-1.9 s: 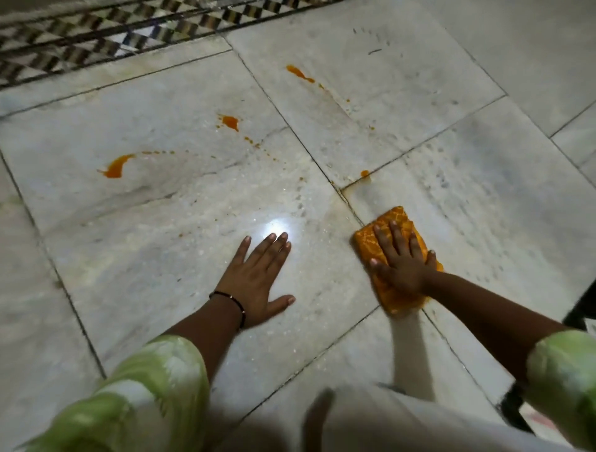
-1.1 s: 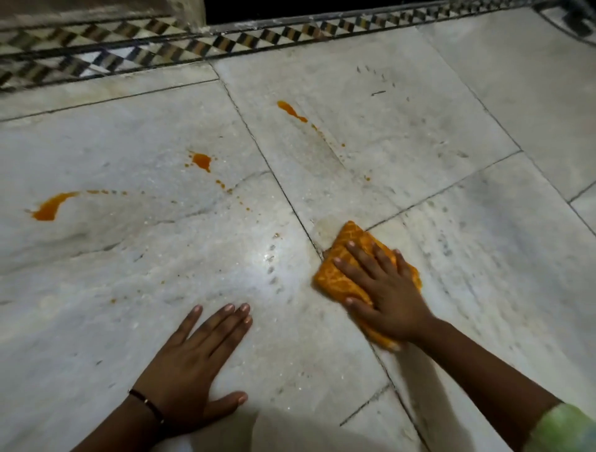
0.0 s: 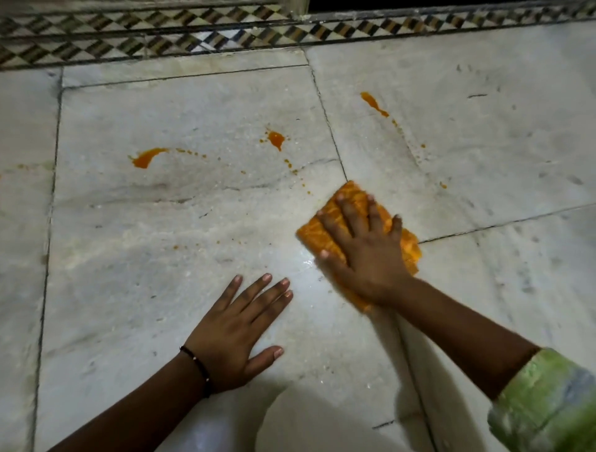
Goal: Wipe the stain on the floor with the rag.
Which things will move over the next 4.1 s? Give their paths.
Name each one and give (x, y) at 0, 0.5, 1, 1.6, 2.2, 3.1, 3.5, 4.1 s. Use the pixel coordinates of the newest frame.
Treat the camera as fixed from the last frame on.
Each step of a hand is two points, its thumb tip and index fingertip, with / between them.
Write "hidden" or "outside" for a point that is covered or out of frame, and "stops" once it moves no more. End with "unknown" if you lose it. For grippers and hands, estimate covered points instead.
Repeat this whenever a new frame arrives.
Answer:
orange patterned rag: (359, 244) (431, 230) (453, 199) (446, 190) (388, 197) (281, 285) (278, 222) (257, 230)
left hand: (281, 343)/(287, 291) (341, 292)/(337, 246) (351, 280)/(342, 233) (350, 279)/(343, 232) (335, 278)/(326, 232) (144, 321)/(124, 273) stops
right hand: (321, 251)/(321, 208) (396, 219)/(407, 188) (413, 185)/(433, 158) (412, 171)/(424, 151) (348, 191)/(364, 164) (235, 288)/(251, 243) (232, 205)/(262, 175) (207, 219)/(235, 182)

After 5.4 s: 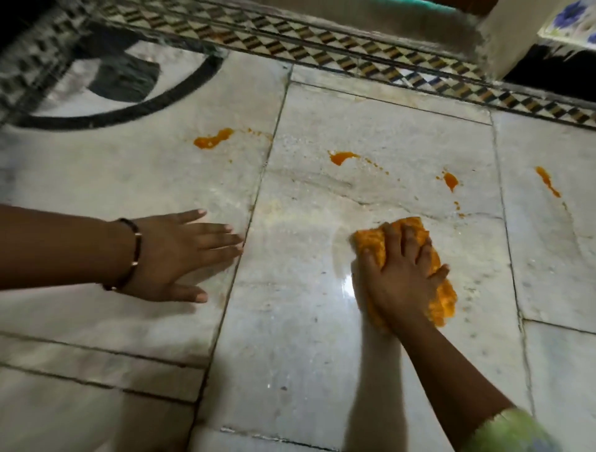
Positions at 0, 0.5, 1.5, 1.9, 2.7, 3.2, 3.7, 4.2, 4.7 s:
orange patterned rag: (402, 274) (331, 250) (263, 243) (258, 166) (203, 136) (250, 125) (284, 149) (268, 183) (273, 184)
left hand: (212, 296)/(249, 242) (200, 256)/(194, 210) (201, 256)/(194, 211) (193, 197)/(156, 154) (195, 199)/(157, 162) (192, 198)/(151, 154) stops
right hand: (365, 248)/(387, 221) (296, 272)/(293, 231) (227, 277)/(219, 238) (222, 180)/(223, 149) (164, 151)/(160, 124) (208, 122)/(217, 98) (252, 156)/(254, 122) (242, 212)/(236, 183) (237, 204)/(232, 175)

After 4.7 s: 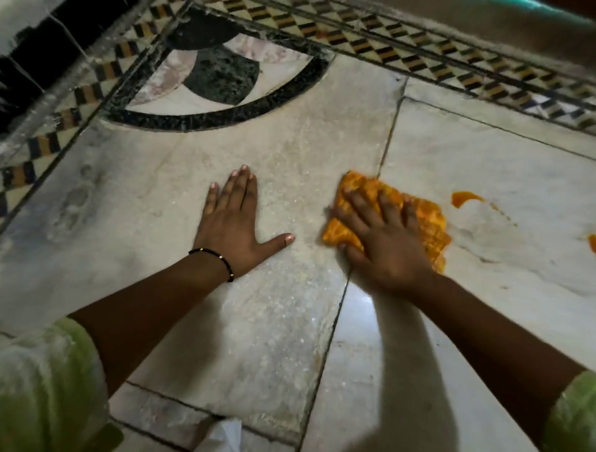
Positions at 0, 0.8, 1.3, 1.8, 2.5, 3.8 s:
orange patterned rag: (386, 226) (495, 330) (491, 211) (535, 231) (538, 253) (566, 333)
left hand: (293, 233)/(251, 171) (433, 248)/(421, 190) (433, 254)/(420, 181) (434, 254)/(419, 184) (434, 255)/(419, 190) (425, 249)/(413, 200)
right hand: (341, 243)/(333, 205) (440, 344)/(454, 289) (441, 199)/(454, 168) (482, 207)/(501, 183) (477, 234)/(499, 206) (499, 344)/(504, 286)

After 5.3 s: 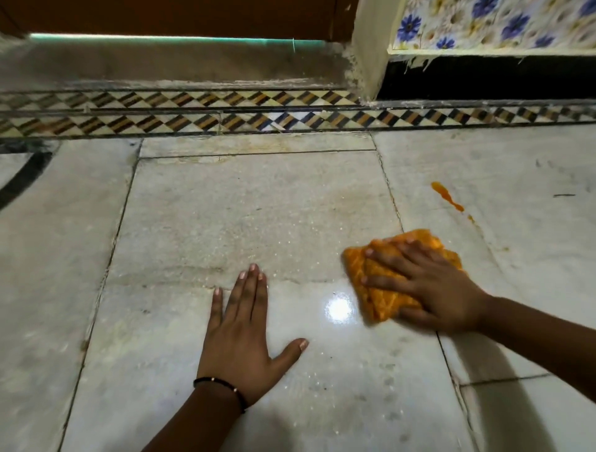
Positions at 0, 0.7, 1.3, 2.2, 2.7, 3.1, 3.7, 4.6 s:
orange patterned rag: (400, 274) (416, 275) (362, 263) (429, 239) (463, 285) (487, 321) (482, 280) (497, 229)
left hand: (303, 333)/(261, 277) (304, 334)/(262, 277) (301, 334)/(261, 277) (304, 335)/(260, 273) (303, 335)/(260, 273) (318, 328)/(271, 261) (413, 311)/(380, 253) (412, 311)/(378, 253)
right hand: (385, 309)/(359, 276) (392, 304)/(372, 268) (343, 297)/(323, 259) (386, 237)/(391, 205) (426, 302)/(413, 263) (451, 347)/(433, 305) (443, 299)/(431, 264) (457, 240)/(453, 212)

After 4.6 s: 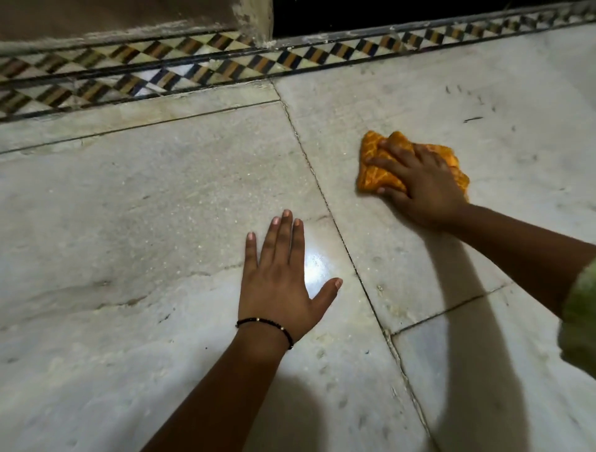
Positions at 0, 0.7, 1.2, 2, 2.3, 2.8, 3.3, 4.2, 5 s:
orange patterned rag: (412, 168) (411, 186) (351, 195) (431, 239) (422, 178) (431, 188) (393, 215) (432, 270) (386, 313)
left hand: (336, 275)/(295, 220) (337, 273)/(294, 219) (336, 273)/(292, 219) (337, 274)/(292, 215) (337, 273)/(292, 214) (337, 273)/(290, 215) (337, 274)/(292, 216) (302, 405)/(269, 332) (257, 450)/(245, 382)
right hand: (376, 188)/(370, 158) (378, 211)/(369, 176) (314, 226)/(304, 184) (389, 251)/(393, 211) (376, 174)/(389, 147) (390, 201)/(387, 169) (361, 247)/(347, 208) (382, 268)/(395, 232) (356, 352)/(336, 304)

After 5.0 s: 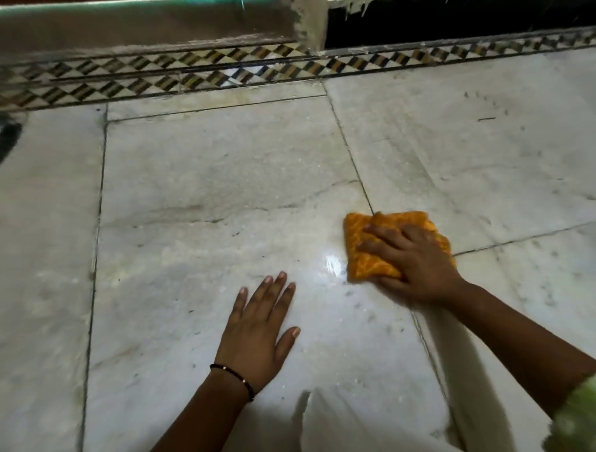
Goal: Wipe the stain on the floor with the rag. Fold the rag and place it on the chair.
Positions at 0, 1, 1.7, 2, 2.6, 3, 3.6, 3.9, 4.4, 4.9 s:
orange patterned rag: (396, 248) (303, 238) hidden hidden hidden hidden hidden hidden hidden hidden
left hand: (296, 320)/(288, 283) (259, 235)/(247, 210) unknown
right hand: (371, 275)/(358, 241) (318, 189)/(279, 209) unknown

